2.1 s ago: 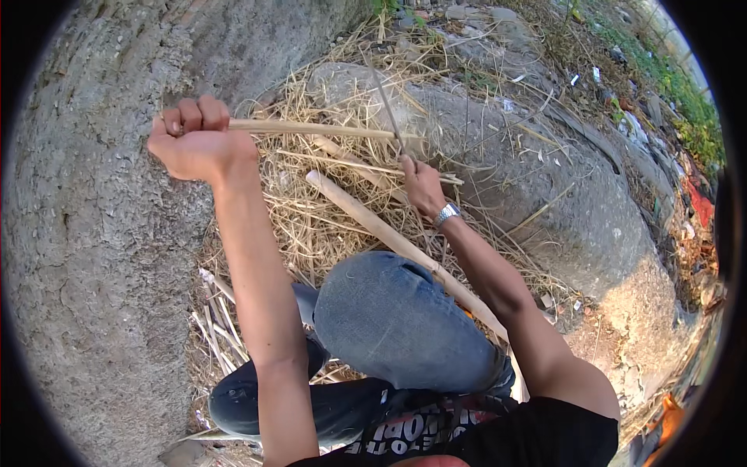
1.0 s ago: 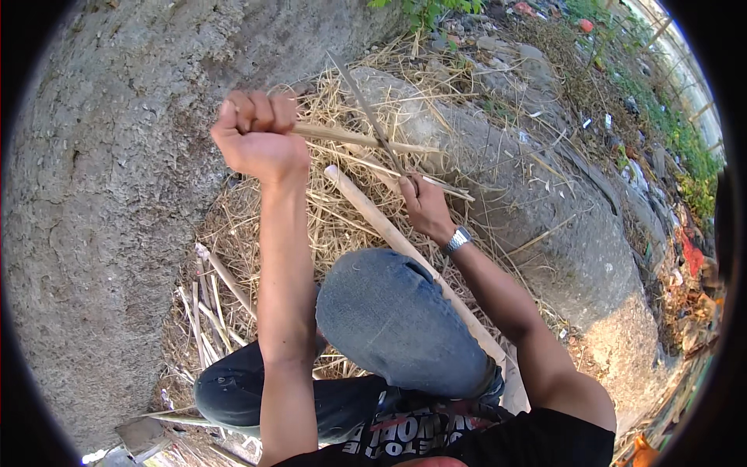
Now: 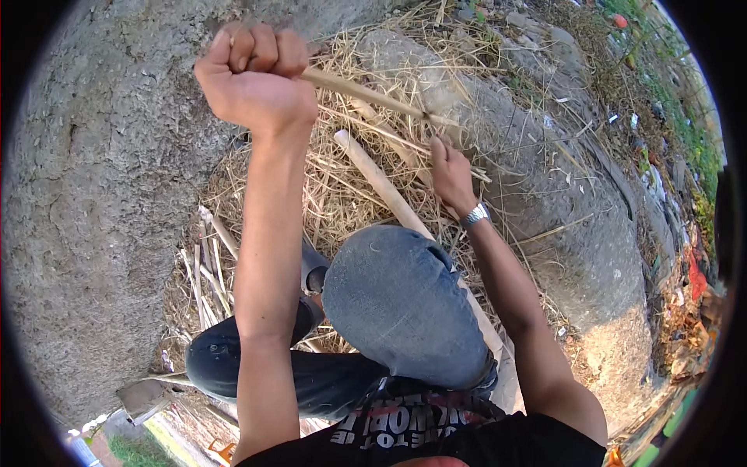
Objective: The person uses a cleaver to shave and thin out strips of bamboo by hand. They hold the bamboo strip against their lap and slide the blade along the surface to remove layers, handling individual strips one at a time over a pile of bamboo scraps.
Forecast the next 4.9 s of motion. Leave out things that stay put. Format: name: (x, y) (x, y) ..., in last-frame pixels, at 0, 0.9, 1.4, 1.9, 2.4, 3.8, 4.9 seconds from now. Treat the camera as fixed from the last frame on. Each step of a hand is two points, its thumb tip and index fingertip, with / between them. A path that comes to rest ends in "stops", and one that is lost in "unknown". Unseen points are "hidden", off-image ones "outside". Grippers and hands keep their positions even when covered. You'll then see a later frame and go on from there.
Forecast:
cleaver with wooden handle: (420, 99) (394, 79) (399, 85) (478, 156) outside (260, 392) (179, 238)
pale bamboo strip: (348, 88) (370, 73) (355, 82) (281, 151) (251, 421) (231, 341) (252, 357)
left hand: (216, 34)/(237, 63) (234, 5)/(243, 39) (207, 29)/(220, 65) (113, 188)/(145, 201) (187, 457)/(206, 453) (268, 388)/(283, 399) (267, 391)/(294, 401)
right hand: (432, 136)/(432, 153) (427, 150)/(429, 164) (423, 145)/(423, 162) (483, 177)/(480, 196) (392, 434)/(414, 408) (301, 395)/(310, 361) (219, 257)/(266, 223)

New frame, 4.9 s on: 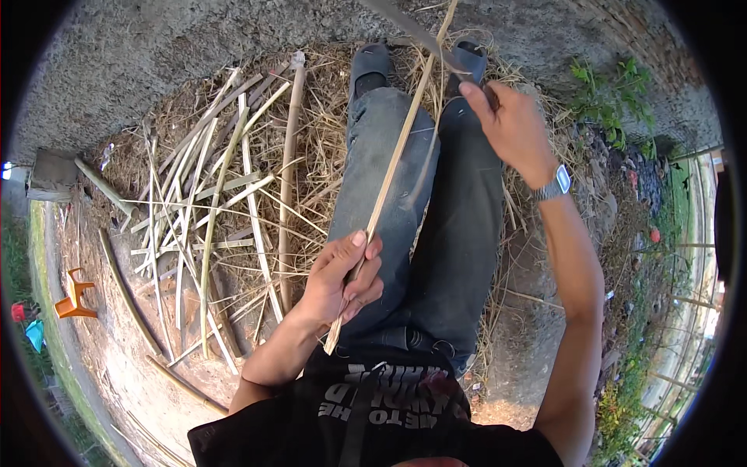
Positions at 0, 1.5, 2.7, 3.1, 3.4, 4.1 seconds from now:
cleaver with wooden handle: (425, 41) (368, 103) (361, 105) (515, 11) (456, 11) (427, 30)
pale bamboo strip: (391, 173) (383, 149) (380, 147) (396, 151) (401, 157) (404, 153)
left hand: (355, 222)/(373, 255) (333, 277)/(338, 289) (334, 279)/(336, 292) (335, 295)/(332, 302) (339, 286)/(336, 290) (337, 282)/(340, 278)
right hand: (461, 87)/(490, 111) (438, 149)/(475, 137) (428, 122)/(470, 110) (537, 40)/(550, 76) (500, 65)/(520, 96) (472, 93)/(506, 89)

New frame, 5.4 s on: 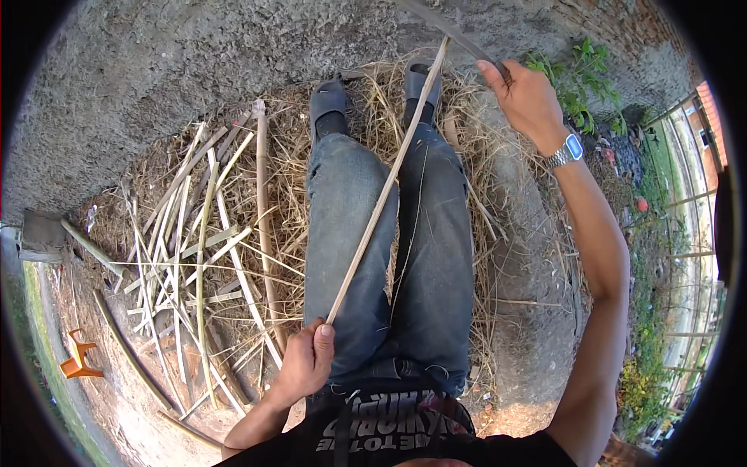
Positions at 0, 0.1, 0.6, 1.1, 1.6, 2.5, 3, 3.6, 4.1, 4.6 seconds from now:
cleaver with wooden handle: (458, 37) (397, 41) (378, 40) (506, 22) (341, 106) (355, 104) (457, 45) (418, 57) (359, 75) (313, 163)
pale bamboo strip: (381, 204) (378, 196) (377, 197) (366, 192) (360, 203) (356, 206) (350, 195) (362, 135) (320, 148) (372, 179)
left hand: (327, 326)/(326, 344) (328, 324)/(327, 341) (331, 321)/(328, 339) (310, 322)/(318, 348) (302, 315)/(311, 346) (294, 322)/(298, 353) (295, 325)/(303, 355) (405, 247)/(417, 250) (293, 150)/(256, 111) (285, 258)/(281, 253)
right hand: (468, 81)/(500, 91) (464, 89)/(495, 102) (441, 85)/(475, 96) (523, 54)/(518, 93) (412, 132)/(446, 128) (433, 128)/(462, 128) (468, 72)/(474, 108) (389, 198)/(419, 192) (426, 197)/(437, 180) (397, 230)/(435, 215)

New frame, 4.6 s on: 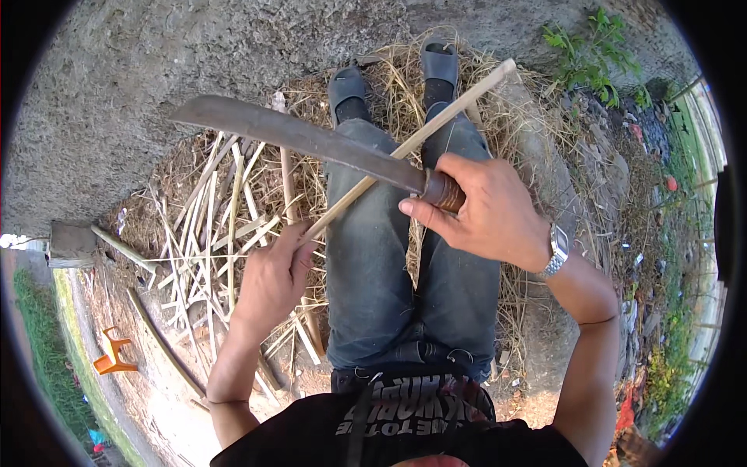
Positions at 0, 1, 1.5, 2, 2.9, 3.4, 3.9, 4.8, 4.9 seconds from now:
cleaver with wooden handle: (327, 146) (349, 136) (370, 72) (465, 23) (383, 62) (490, 52) (329, 190) (495, 47) (376, 71)
pale bamboo strip: (391, 159) (385, 165) (382, 167) (395, 160) (386, 177) (375, 171) (361, 182) (367, 193) (368, 195)
left hand: (307, 241)/(303, 236) (344, 271)/(347, 260) (336, 283)/(335, 269) (340, 277)/(335, 258) (343, 290)/(338, 272) (330, 278)/(343, 282) (341, 267)/(352, 282) (326, 270)/(341, 299) (330, 258)/(341, 290)
right hand: (415, 209)/(454, 192) (433, 169)/(477, 161) (457, 114)/(492, 126) (517, 99)/(527, 131) (462, 124)/(499, 133) (510, 79)/(512, 119) (416, 204)/(457, 188) (509, 70)/(525, 113) (459, 117)/(492, 135)

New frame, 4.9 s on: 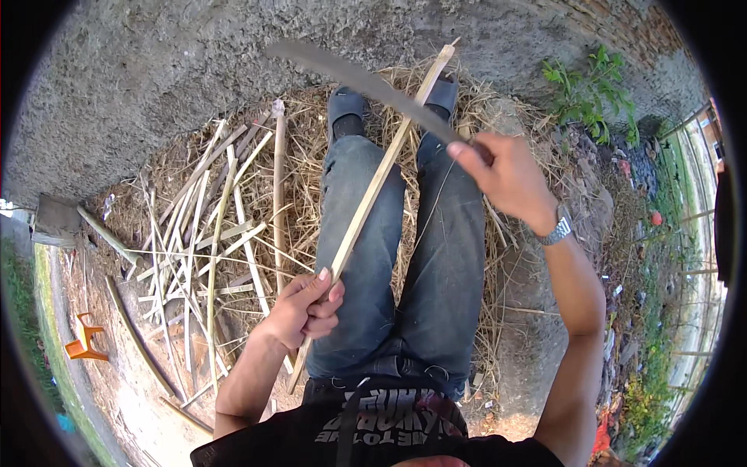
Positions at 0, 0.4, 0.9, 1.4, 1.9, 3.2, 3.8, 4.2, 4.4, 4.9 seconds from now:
cleaver with wooden handle: (385, 93) (331, 187) (335, 150) (378, 86) (341, 147) (433, 62) (417, 55) (313, 178) (307, 222) (308, 218)
pale bamboo strip: (363, 210) (358, 220) (357, 219) (356, 213) (360, 227) (272, 160) (359, 192) (355, 161) (359, 174) (355, 170)
left hand: (321, 266)/(329, 299) (328, 266)/(332, 298) (315, 282)/(319, 315) (319, 270)/(315, 299) (338, 269)/(323, 292) (281, 178)/(270, 150) (232, 229)/(242, 226) (304, 254)/(319, 249) (326, 258)/(343, 254) (320, 266)/(341, 263)
right hand: (457, 145)/(485, 165) (411, 219)/(452, 202) (418, 176)/(458, 170) (448, 147)/(478, 166) (408, 196)/(447, 199) (447, 190)/(463, 172) (487, 156)/(499, 135) (412, 233)/(440, 204) (386, 258)/(426, 234) (389, 223)/(434, 203)

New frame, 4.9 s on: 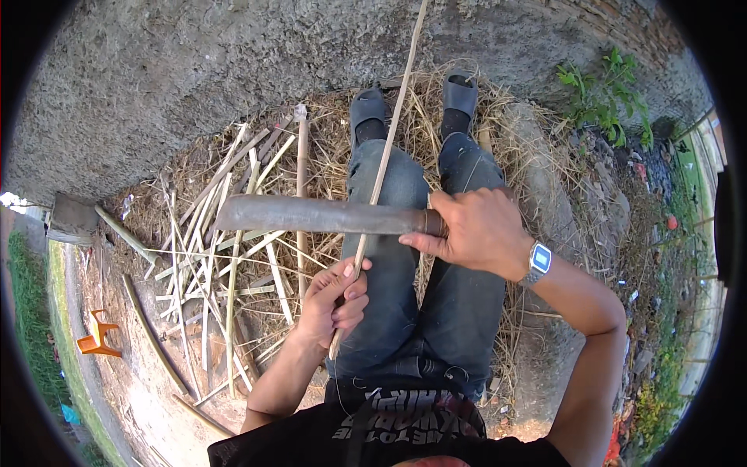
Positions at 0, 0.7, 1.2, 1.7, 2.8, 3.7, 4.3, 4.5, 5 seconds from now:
cleaver with wooden handle: (336, 217) (401, 89) (469, 40) (506, 31) (476, 78) (376, 148) (519, 43) (473, 82) (445, 102)
pale bamboo strip: (383, 170) (395, 183) (396, 199) (399, 205) (394, 220) (400, 198) (383, 178) (299, 167) (309, 208)
left hand: (347, 265)/(368, 262) (344, 289)/(362, 284) (345, 303)/(364, 299) (331, 317)/(349, 324) (359, 286)/(373, 310) (347, 304)/(353, 322) (339, 308)/(350, 319) (329, 242)/(360, 245) (296, 229)/(276, 217)
right hand: (416, 223)/(459, 204) (463, 142)/(492, 163) (490, 91)/(516, 123) (522, 77)/(542, 111) (498, 108)/(525, 132) (445, 186)/(485, 185) (532, 72)/(538, 114) (456, 164)/(468, 174) (473, 210)/(491, 201)

